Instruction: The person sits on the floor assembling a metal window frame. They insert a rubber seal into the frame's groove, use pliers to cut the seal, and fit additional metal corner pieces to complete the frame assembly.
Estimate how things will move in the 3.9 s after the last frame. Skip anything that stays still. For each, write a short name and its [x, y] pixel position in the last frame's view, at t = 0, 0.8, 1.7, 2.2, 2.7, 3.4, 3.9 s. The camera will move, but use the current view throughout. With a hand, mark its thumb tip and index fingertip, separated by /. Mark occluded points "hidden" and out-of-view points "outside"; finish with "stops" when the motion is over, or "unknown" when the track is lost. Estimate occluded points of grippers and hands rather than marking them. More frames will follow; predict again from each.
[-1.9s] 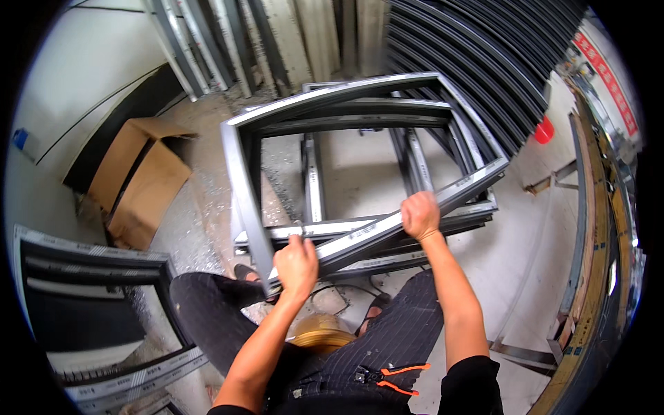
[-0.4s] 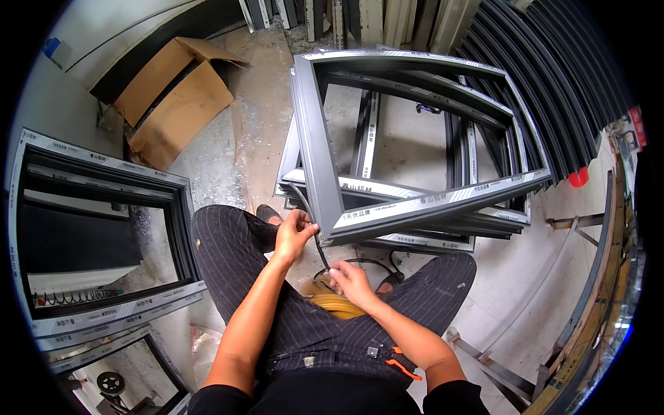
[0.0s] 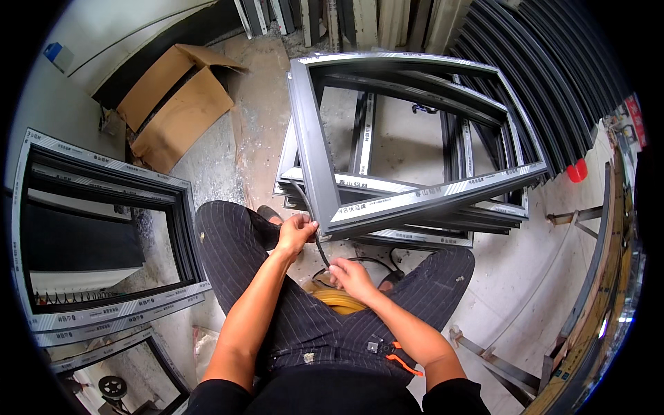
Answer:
black rubber seal strip: [321, 252] [330, 270] [329, 270] [329, 270] [329, 270] [332, 269] [339, 265]
left hand: [317, 223]/[314, 226] [329, 256]/[326, 259] [321, 226]/[321, 233] [318, 213]/[318, 222] [315, 203]/[317, 212] [319, 220]/[320, 228] [331, 261]/[331, 267]
right hand: [332, 270]/[330, 269] [340, 287]/[340, 288] [343, 286]/[343, 288] [342, 285]/[342, 285] [342, 285]/[342, 285] [348, 269]/[350, 263] [349, 263]/[351, 260]

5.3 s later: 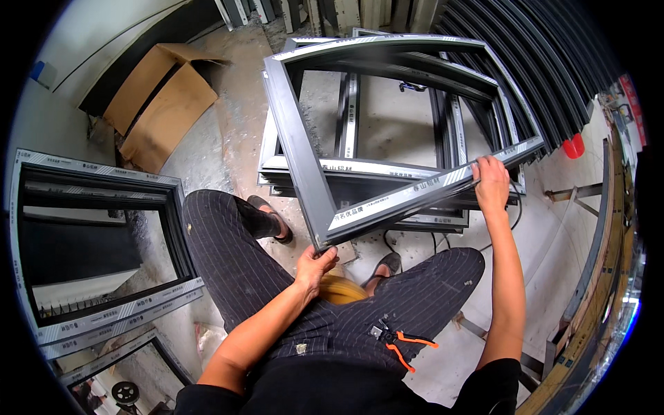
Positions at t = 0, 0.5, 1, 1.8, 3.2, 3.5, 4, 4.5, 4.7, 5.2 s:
grey metal window frame: [396, 130] [386, 107] [338, 110] [351, 114] [356, 118] [356, 115] [365, 117] stops
black rubber seal strip: [399, 220] [387, 190] [288, 163] [362, 194] [445, 251] [430, 243] [454, 253] stops
left hand: [331, 247]/[331, 248] [273, 214]/[277, 220] [210, 152]/[216, 158] [221, 154]/[223, 161] [223, 155]/[227, 158] [224, 153]/[227, 159] [235, 158]/[235, 163] [249, 159]/[244, 170] [253, 164]/[253, 183] [259, 166]/[271, 177]
right hand: [477, 166]/[482, 163] [422, 157]/[435, 167] [339, 164]/[346, 162] [509, 228]/[511, 216] [555, 271]/[543, 288] [505, 237]/[503, 250] [503, 232]/[499, 243] stops

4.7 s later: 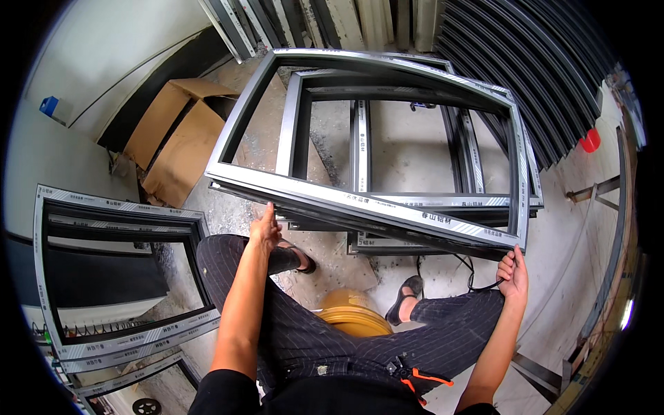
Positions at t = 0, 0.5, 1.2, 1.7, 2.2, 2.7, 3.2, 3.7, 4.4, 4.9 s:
grey metal window frame: [373, 148] [374, 149] [381, 148] [383, 148] [392, 146] [398, 146] [403, 148] [404, 149] [414, 146] [422, 153]
black rubber seal strip: [471, 276] [470, 277] [473, 279] [475, 277] [480, 271] [476, 264] [477, 265] [476, 263] [479, 262] [483, 265]
left hand: [269, 201]/[270, 219] [275, 202]/[288, 212] [272, 199]/[288, 208] [294, 204]/[299, 210] [318, 210]/[322, 215] [327, 211]/[329, 216] [341, 213]/[344, 218] [360, 220]/[360, 225] [390, 231]/[392, 235] [406, 234]/[406, 241]
right hand: [519, 245]/[514, 257] [520, 245]/[515, 258] [515, 249]/[509, 263] [503, 253]/[498, 265] [501, 257]/[498, 269] [512, 261]/[510, 281] [498, 265]/[500, 268] [495, 263]/[497, 264] [494, 261]/[497, 263] [502, 258]/[498, 275]

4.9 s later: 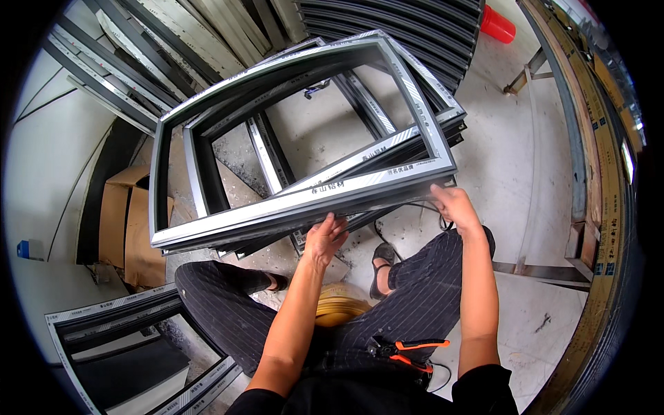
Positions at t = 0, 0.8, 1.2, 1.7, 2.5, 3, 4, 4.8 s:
grey metal window frame: [297, 137] [290, 137] [278, 140] [264, 143] [249, 162] [261, 157] [253, 153] [257, 163]
black rubber seal strip: [419, 204] [416, 205] [399, 203] [382, 188] [404, 245] [289, 273] [399, 230] [399, 230]
stack of grey metal window frames: [316, 124] [316, 124] [316, 124] [316, 124] [316, 124] [316, 124] [298, 123] [306, 129]
left hand: [329, 215]/[335, 220] [254, 231]/[260, 234] [213, 251]/[229, 247] [245, 200]/[246, 204] [199, 199]/[193, 197] [243, 226]/[254, 225] [203, 224]/[211, 226] [240, 263]/[234, 261]
right hand: [432, 187]/[439, 206] [431, 181]/[436, 202] [421, 192]/[429, 195] [400, 177]/[400, 169] [310, 254]/[309, 237] [344, 296]/[340, 289] [314, 261]/[323, 236] [335, 274]/[347, 251]

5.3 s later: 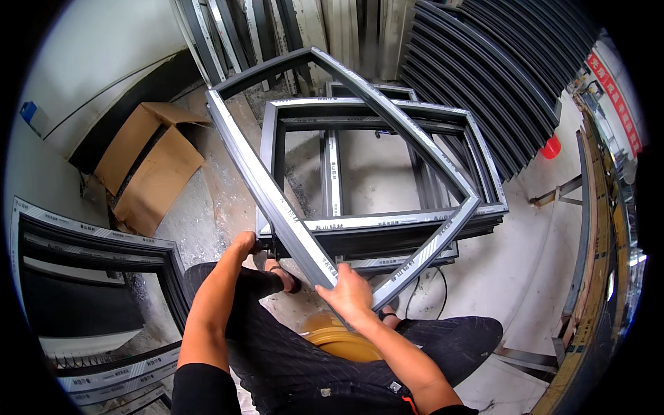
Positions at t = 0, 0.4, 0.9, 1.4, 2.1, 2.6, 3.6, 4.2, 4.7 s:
grey metal window frame: [342, 176] [344, 176] [345, 178] [341, 178] [359, 181] [357, 183] [361, 180] stops
black rubber seal strip: [441, 290] [441, 290] [441, 290] [441, 290] [441, 290] [316, 286] [380, 332] stops
left hand: [256, 243]/[258, 246] [247, 242]/[252, 249] [255, 248]/[259, 256] [273, 213]/[276, 214] [272, 217]/[277, 216] [305, 270]/[300, 262] [295, 221]/[290, 219] [283, 234]/[288, 246] [296, 224]/[304, 247]
right hand: [319, 288]/[341, 275] [323, 290]/[343, 277] [338, 296]/[358, 282] [340, 295]/[358, 281] [339, 283]/[360, 273] [353, 289]/[371, 273] [398, 329]/[392, 330] [391, 330]/[384, 334] [385, 333]/[381, 339]

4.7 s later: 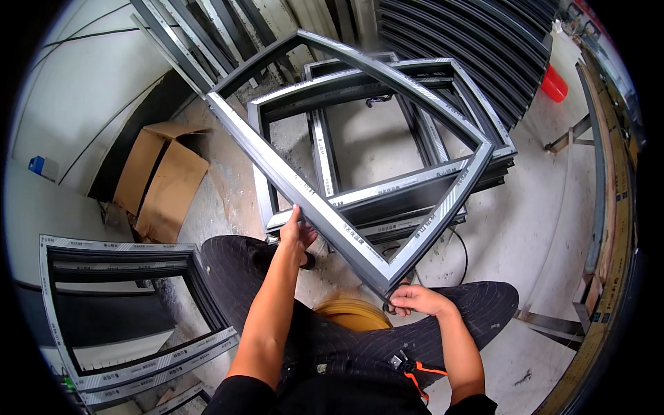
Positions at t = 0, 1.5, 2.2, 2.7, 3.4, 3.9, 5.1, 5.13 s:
grey metal window frame: [349, 150] [351, 154] [350, 155] [352, 156] [354, 158] [357, 152] [390, 144] [390, 143]
black rubber seal strip: [378, 297] [379, 298] [377, 290] [384, 295] [380, 298] [377, 299] [347, 301] [346, 301]
left hand: [295, 204]/[308, 225] [338, 244]/[339, 250] [356, 263]/[354, 271] [375, 282]/[373, 285] [337, 240]/[338, 247] [343, 250]/[358, 250] [327, 279]/[345, 286] [328, 281]/[344, 288]
right hand: [393, 302]/[391, 309] [393, 295]/[393, 302] [390, 299]/[394, 301] [390, 301]/[396, 306] [389, 303]/[393, 303] [424, 205]/[438, 210] [406, 296]/[418, 291] [403, 315]/[415, 309]

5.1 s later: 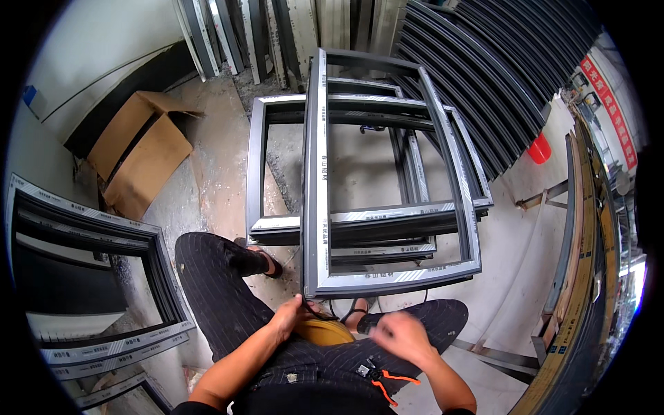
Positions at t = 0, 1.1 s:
orange-handled pliers: [385, 379] [349, 347]
right hand: [376, 334]/[387, 330] [339, 355]/[339, 339]

